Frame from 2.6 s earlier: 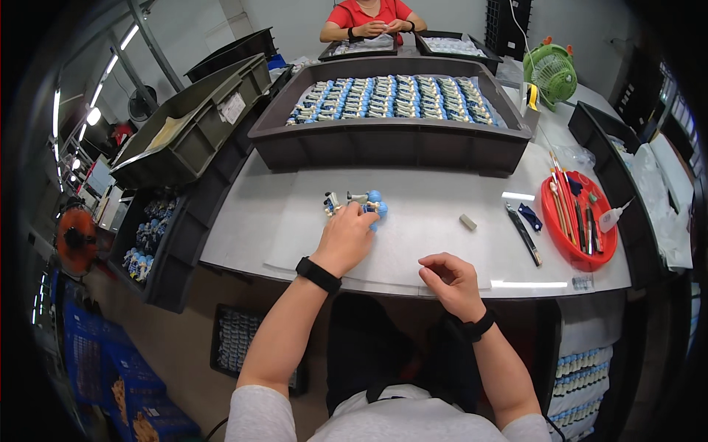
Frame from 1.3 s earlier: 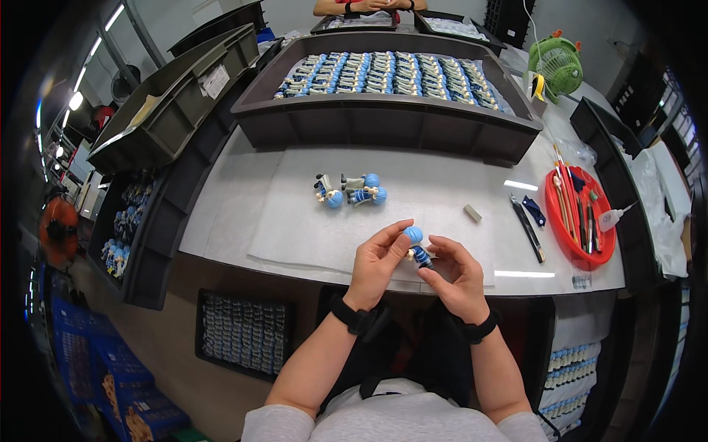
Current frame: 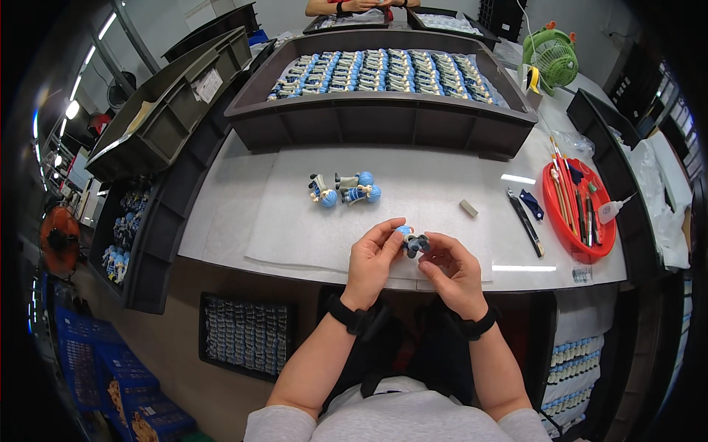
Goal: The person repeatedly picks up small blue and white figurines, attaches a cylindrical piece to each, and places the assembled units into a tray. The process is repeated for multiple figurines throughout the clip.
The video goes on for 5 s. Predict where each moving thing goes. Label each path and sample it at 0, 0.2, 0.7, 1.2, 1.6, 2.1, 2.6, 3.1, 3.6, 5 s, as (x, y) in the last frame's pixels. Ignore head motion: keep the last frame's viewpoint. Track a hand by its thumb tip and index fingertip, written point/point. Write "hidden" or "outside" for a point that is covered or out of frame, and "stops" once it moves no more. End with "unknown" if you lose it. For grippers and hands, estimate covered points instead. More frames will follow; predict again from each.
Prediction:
blue and white figurine: (413, 241) (411, 244) (408, 249) (471, 259) (601, 324) (586, 349) hidden hidden hidden hidden
blue and white figurine: (323, 191) (323, 191) (323, 191) (323, 191) (323, 191) (323, 191) (323, 191) (323, 191) (327, 193) (412, 239)
left hand: (399, 234)/(405, 221) (400, 237)/(404, 221) (401, 248)/(402, 223) (370, 230)/(378, 217) (358, 224)/(366, 212) (354, 223)/(361, 211) (401, 239)/(407, 231) (408, 229)/(414, 210) (327, 205)/(333, 183) (400, 234)/(403, 217)
right hand: (420, 267)/(425, 235) (433, 256)/(427, 237) (424, 260)/(422, 238) (479, 269)/(484, 242) (600, 327)/(605, 323) (586, 352)/(590, 349) (598, 333)/(598, 332) (474, 294)/(475, 281) (419, 265)/(418, 254) (423, 263)/(434, 229)

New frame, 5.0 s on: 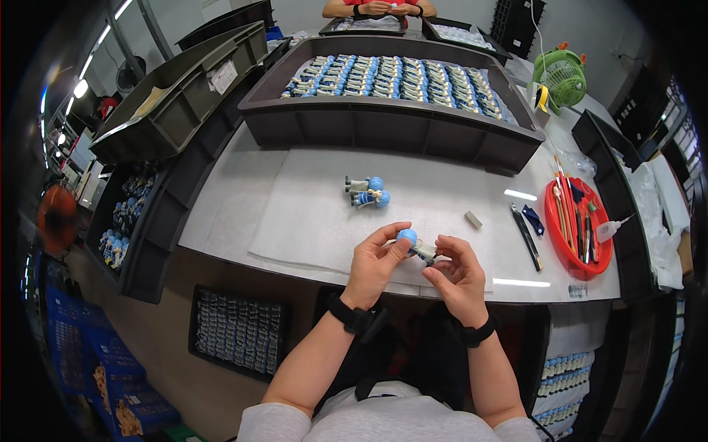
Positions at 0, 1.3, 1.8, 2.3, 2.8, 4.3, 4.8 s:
blue and white figurine: (417, 246) (421, 248) (423, 251) (522, 298) (584, 364) hidden hidden
blue and white figurine: (371, 199) (371, 199) (371, 199) (371, 199) (371, 199) hidden (426, 246)
left hand: (407, 241)/(409, 224) (408, 243)/(411, 224) (414, 258)/(411, 226) (371, 227)/(377, 214) (366, 227)/(371, 213) (374, 206)/(389, 193) (413, 232)/(420, 222)
right hand: (427, 270)/(440, 238) (450, 255)/(437, 242) (437, 263)/(436, 245) (531, 304)/(536, 287) (583, 367)/(586, 368) (479, 305)/(480, 293) (436, 263)/(437, 247)

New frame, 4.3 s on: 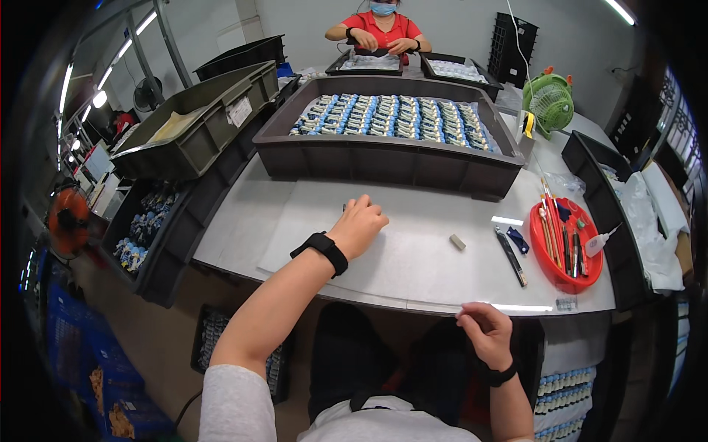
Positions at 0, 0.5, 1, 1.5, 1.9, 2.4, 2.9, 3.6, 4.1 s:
left hand: (371, 232)/(384, 220) (402, 252)/(410, 245) (398, 258)/(406, 248) (405, 267)/(407, 249) (405, 271)/(408, 250) (400, 259)/(406, 251) (405, 272)/(406, 250) (402, 268)/(404, 247) (397, 261)/(402, 249)
right hand: (464, 318)/(464, 307) (423, 280)/(424, 266) (420, 287)/(421, 268) (418, 292)/(428, 263) (419, 292)/(432, 262) (419, 291)/(430, 263) (434, 278)/(430, 263) stops

